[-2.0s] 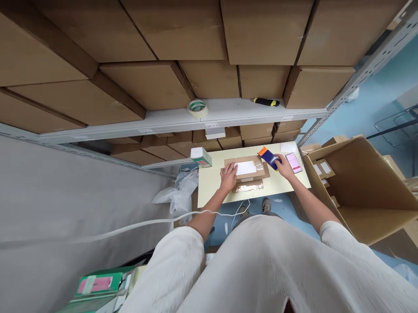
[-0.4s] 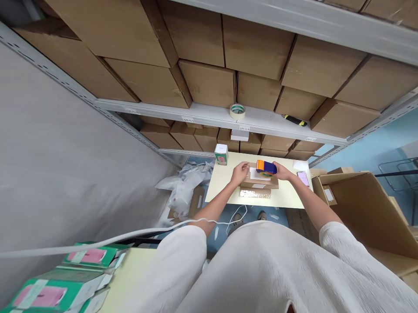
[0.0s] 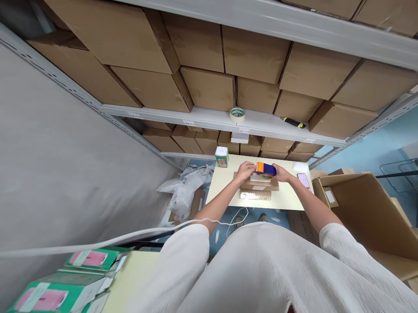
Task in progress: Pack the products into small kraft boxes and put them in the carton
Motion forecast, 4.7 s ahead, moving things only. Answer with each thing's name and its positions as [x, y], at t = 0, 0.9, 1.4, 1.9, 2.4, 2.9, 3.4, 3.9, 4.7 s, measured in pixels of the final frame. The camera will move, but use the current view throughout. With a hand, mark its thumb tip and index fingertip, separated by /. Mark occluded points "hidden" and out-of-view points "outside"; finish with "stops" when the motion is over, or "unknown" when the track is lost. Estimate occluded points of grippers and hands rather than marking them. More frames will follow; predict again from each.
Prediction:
blue and orange tape dispenser: [266, 170] [264, 171] [261, 170] [260, 169] [259, 169] [259, 170] [280, 172] [294, 176] [287, 177]
right hand: [271, 178]/[271, 171] [272, 178]/[271, 171] [267, 177]/[269, 171] [268, 176]/[269, 170] [268, 175]/[269, 170] [266, 176]/[267, 171] [291, 178]/[288, 173] [302, 182]/[300, 178] [293, 182]/[289, 176]

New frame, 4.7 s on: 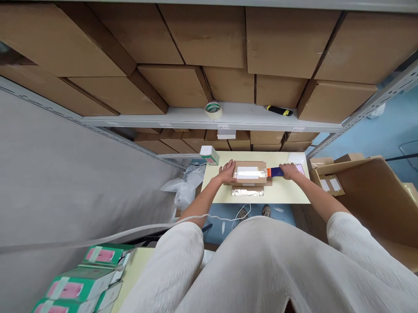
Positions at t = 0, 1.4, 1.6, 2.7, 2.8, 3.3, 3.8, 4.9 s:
small kraft cardboard box: [250, 173] [249, 175] [249, 175] [247, 177] [247, 176] [243, 164] [245, 172] [243, 172]
blue and orange tape dispenser: [276, 172] hidden [286, 175] stops
left hand: [238, 182]/[237, 161] [238, 182]/[237, 161] [238, 182]/[236, 162] [241, 172]/[236, 163] [237, 170]/[235, 162] [233, 171]/[230, 169] [235, 173]/[231, 164] [234, 165]/[238, 162]

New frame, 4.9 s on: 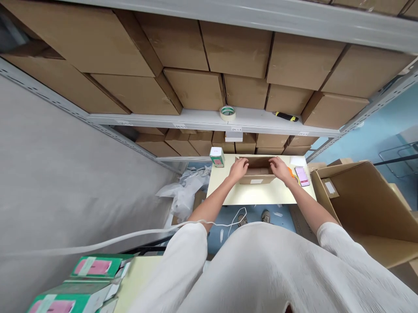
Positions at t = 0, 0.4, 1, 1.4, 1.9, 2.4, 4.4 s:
left hand: [246, 164]/[249, 162] [247, 181]/[246, 163] [247, 184]/[247, 161] [247, 184]/[247, 163] [245, 189]/[244, 175] [253, 262]/[244, 246] [218, 309]/[214, 301]
right hand: [273, 164]/[269, 162] [271, 178]/[269, 163] [270, 181]/[265, 161] [270, 181]/[267, 163] [269, 180]/[263, 173] [264, 236]/[256, 233] unknown

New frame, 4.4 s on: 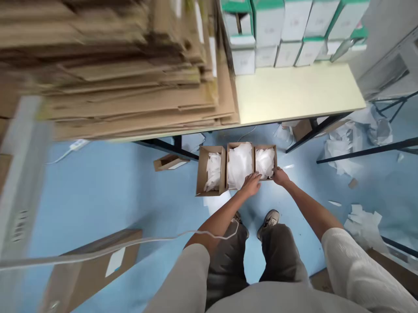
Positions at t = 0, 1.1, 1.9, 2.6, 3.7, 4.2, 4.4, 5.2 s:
bunch of white foam padding: [265, 163] [262, 164] [314, 165] outside outside stops
left hand: [259, 184]/[263, 176] [257, 171]/[261, 168] [321, 169]/[319, 147] outside outside outside outside outside

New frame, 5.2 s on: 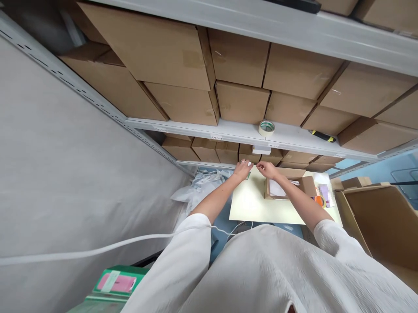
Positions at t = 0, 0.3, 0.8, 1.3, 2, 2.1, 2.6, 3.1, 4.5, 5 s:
blue and orange tape dispenser: [318, 201] [318, 201] [318, 201] [318, 201] [318, 201] [318, 201] [318, 201] [318, 201] [315, 193] [316, 192]
green and white product box: [248, 170] [243, 171] [253, 159] [289, 175] [293, 188] [293, 188] [293, 188] [293, 188] hidden hidden
left hand: [248, 175]/[254, 165] [245, 177]/[247, 168] [245, 163]/[247, 150] [277, 181]/[280, 168] [277, 181]/[279, 176] [276, 179]/[278, 173] [273, 189]/[276, 177] [280, 192]/[274, 176] [282, 195]/[282, 185] [282, 195]/[283, 184]
right hand: [259, 168]/[256, 168] [256, 169]/[253, 169] [259, 168]/[260, 151] [296, 182]/[295, 168] [307, 182]/[302, 179] [311, 180]/[306, 177] [305, 183]/[302, 174] [304, 176]/[302, 175] [311, 198]/[313, 197] [318, 197]/[318, 192]

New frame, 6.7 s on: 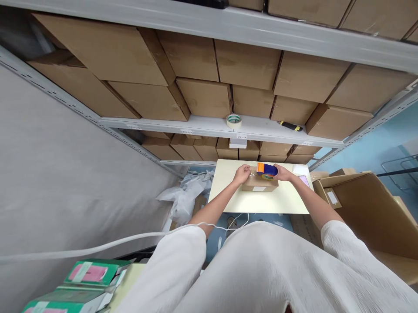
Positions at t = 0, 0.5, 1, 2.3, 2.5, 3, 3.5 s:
blue and orange tape dispenser: [267, 170] [264, 171] [266, 170] [258, 170] [258, 170] [258, 172] [270, 172]
left hand: [251, 170]/[251, 168] [253, 171]/[249, 163] [239, 171]/[232, 164] [244, 176]/[239, 172] [242, 178]/[241, 172] [249, 184]/[249, 166] [248, 184]/[248, 166]
right hand: [270, 179]/[271, 171] [271, 179]/[270, 172] [274, 177]/[272, 171] [265, 176]/[267, 170] [264, 176]/[267, 170] [268, 176]/[267, 171] [281, 176]/[277, 172]

